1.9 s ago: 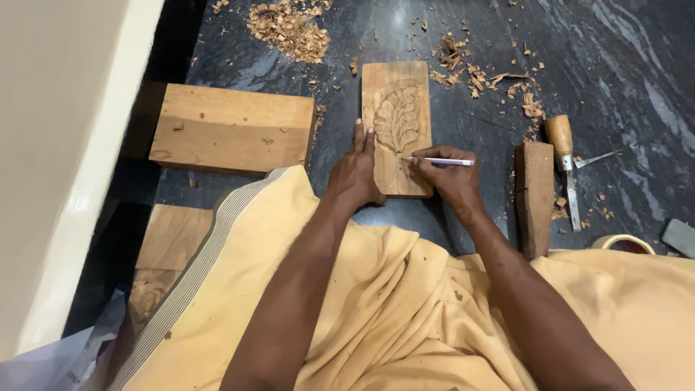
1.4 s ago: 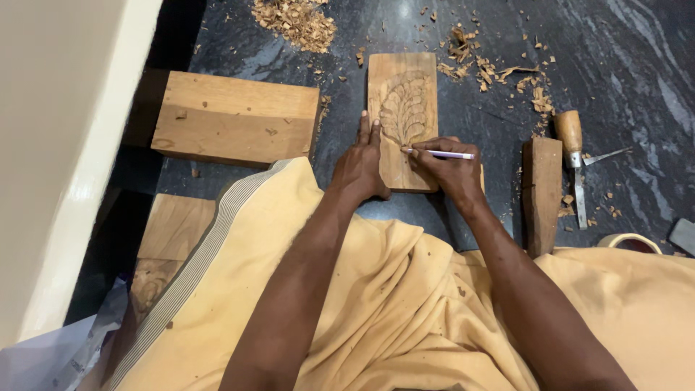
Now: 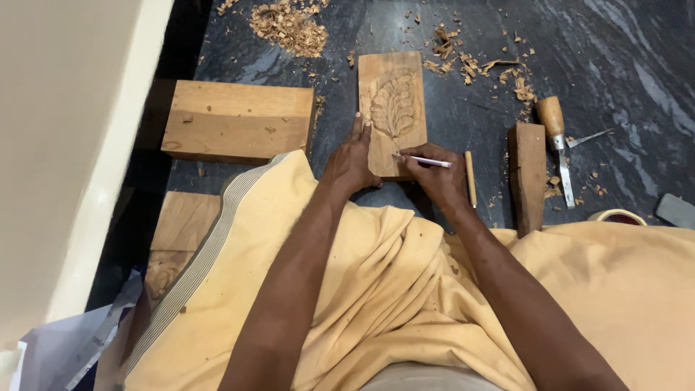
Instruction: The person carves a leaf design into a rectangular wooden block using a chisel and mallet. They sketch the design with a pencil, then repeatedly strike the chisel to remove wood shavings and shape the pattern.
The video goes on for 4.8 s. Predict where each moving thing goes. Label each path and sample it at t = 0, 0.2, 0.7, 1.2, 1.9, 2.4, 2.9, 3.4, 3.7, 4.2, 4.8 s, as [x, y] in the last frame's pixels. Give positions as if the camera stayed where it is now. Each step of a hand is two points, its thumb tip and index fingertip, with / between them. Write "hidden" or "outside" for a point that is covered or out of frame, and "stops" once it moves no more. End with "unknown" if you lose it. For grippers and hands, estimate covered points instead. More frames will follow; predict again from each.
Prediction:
light purple pencil: [424, 160] [423, 163] [422, 167] [417, 174] [458, 161] [449, 165] [417, 178] [422, 181] [439, 180] [451, 176] [430, 180]
right hand: [406, 159]/[404, 153] [405, 162]/[404, 157] [405, 167]/[403, 161] [400, 172]/[399, 167] [440, 151]/[437, 150] [426, 158]/[425, 156] [401, 174]/[400, 167] [407, 176]/[407, 170] [421, 176]/[421, 171] [434, 170]/[431, 166] [412, 175]/[412, 170]

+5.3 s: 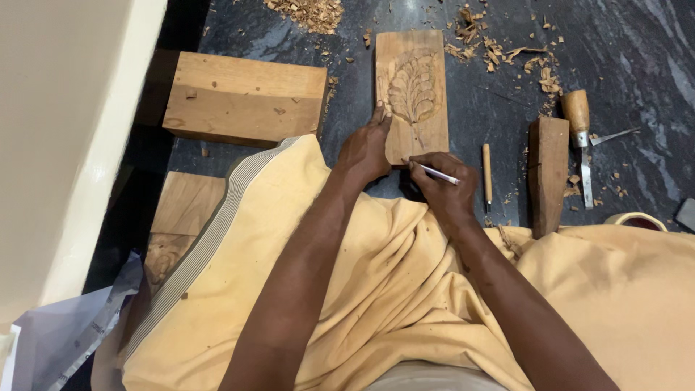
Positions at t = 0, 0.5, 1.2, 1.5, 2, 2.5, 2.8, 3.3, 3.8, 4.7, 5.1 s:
light purple pencil: [431, 171] [441, 168] [431, 172] [461, 160] [482, 161] [470, 160] [477, 159] [479, 157] [464, 153] [465, 133] [459, 127]
right hand: [414, 167]/[413, 159] [421, 162]/[422, 157] [413, 165]/[414, 160] [438, 151]/[434, 148] [452, 159]/[455, 154] [442, 161]/[447, 156] [449, 160]/[452, 156] [447, 157]/[448, 154] [441, 153]/[442, 147] [440, 136]/[440, 131] [437, 130]/[439, 124]

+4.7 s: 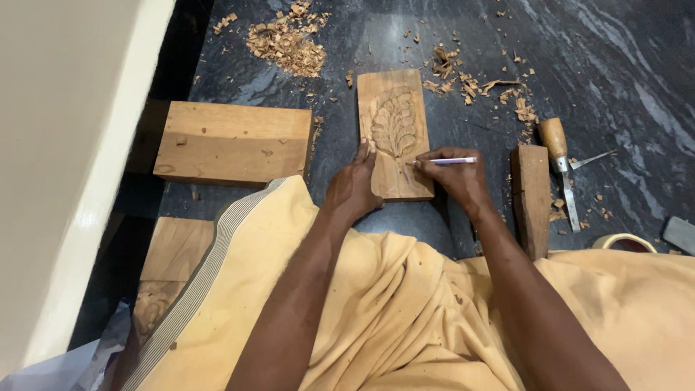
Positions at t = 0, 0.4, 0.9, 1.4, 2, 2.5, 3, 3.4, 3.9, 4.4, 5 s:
light purple pencil: [443, 161] [438, 156] [433, 163] [427, 156] [434, 159] [430, 166] [433, 176] [429, 183] [425, 193] [418, 197] [425, 197]
right hand: [420, 165]/[419, 160] [417, 159]/[418, 154] [411, 162]/[412, 158] [404, 157]/[407, 155] [411, 163]/[409, 158] [407, 169]/[410, 166] [412, 174]/[410, 170] [406, 182]/[407, 177] [401, 189]/[403, 187] [398, 195]/[397, 190] [399, 194]/[400, 190]

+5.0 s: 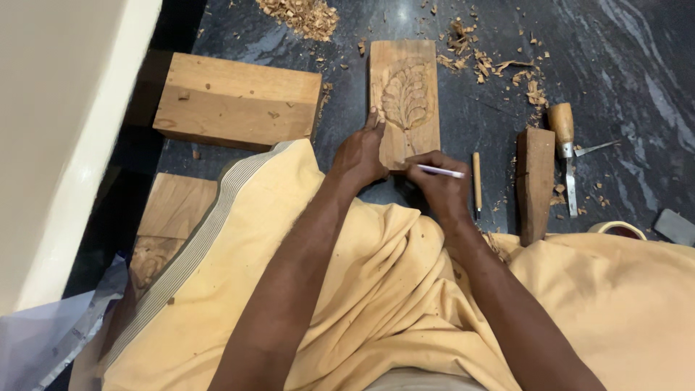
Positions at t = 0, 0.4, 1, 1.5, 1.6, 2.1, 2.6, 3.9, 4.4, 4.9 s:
wooden block with leaf carving: [404, 105] [409, 108] [397, 107] [387, 111] [378, 110] [383, 109] [392, 113] [417, 102] [408, 119] [413, 120]
light purple pencil: [433, 169] [510, 157] [469, 162] [452, 192] [445, 192] [457, 187] [469, 181] stops
left hand: [387, 175]/[380, 117] [395, 180]/[370, 99] [413, 166]/[357, 105] [418, 159]/[349, 117] [422, 152]/[347, 120] [360, 115]/[389, 69] [369, 156]/[404, 91] [407, 169]/[422, 96] [376, 169]/[386, 96] [391, 136]/[373, 105]
right hand: [407, 166]/[408, 163] [490, 142]/[486, 136] [450, 155]/[453, 143] [452, 197]/[443, 178] [455, 194]/[441, 171] [416, 185]/[454, 144] [424, 182]/[452, 144] [613, 162]/[619, 156] [585, 178]/[596, 173] [596, 169]/[608, 169]

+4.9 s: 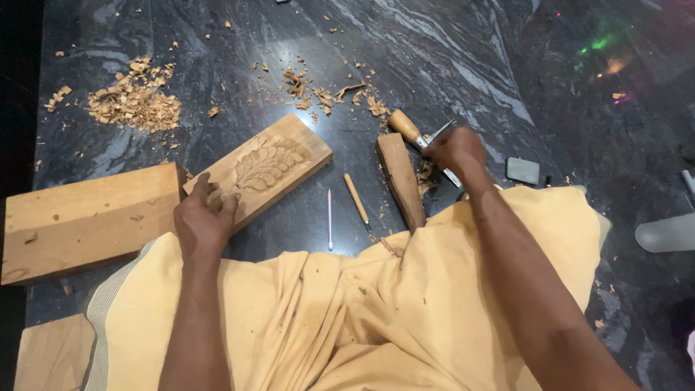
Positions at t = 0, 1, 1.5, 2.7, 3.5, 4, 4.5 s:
wooden block with leaf carving: [261, 171] [248, 164] stops
long thin dark metal chisel: hidden [397, 167] [315, 188] [409, 147] [404, 172] stops
small steel carving chisel: [440, 131] [440, 131] [440, 131] hidden [441, 124] [454, 99] [269, 193]
left hand: [236, 198]/[207, 176] [284, 188]/[277, 168] [330, 218]/[325, 207] [184, 196]/[195, 188] [215, 190]/[216, 184] [233, 176]/[236, 169] [265, 195]/[267, 191]
right hand: [429, 154]/[438, 150] [440, 90]/[440, 96] [319, 151]/[330, 152] [416, 99]/[418, 90] [433, 120]/[450, 133] [447, 101]/[450, 106] [267, 210]/[265, 191]

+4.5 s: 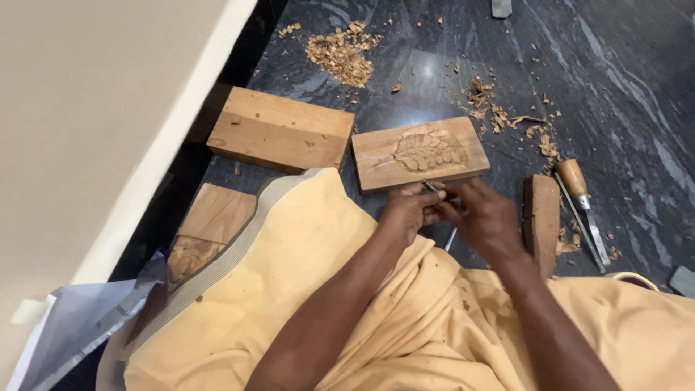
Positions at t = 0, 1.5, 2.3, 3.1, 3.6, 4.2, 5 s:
wooden mallet: [542, 223] [572, 118] [556, 113] [447, 115] [573, 112] [418, 136] [552, 128]
small steel carving chisel: [434, 190] [401, 142] [384, 140] [392, 142] [379, 141] [390, 148] [378, 143]
left hand: [437, 190]/[440, 187] [397, 152]/[398, 142] [389, 150]/[390, 148] [390, 151]/[389, 146] [386, 151]/[384, 149] [387, 154]/[389, 147] [383, 152]/[379, 148]
right hand: [444, 202]/[452, 186] [527, 167]/[579, 136] [502, 158]/[540, 141] [455, 153]/[473, 128] [508, 156]/[552, 139] [446, 160]/[457, 135] [497, 168]/[545, 155]

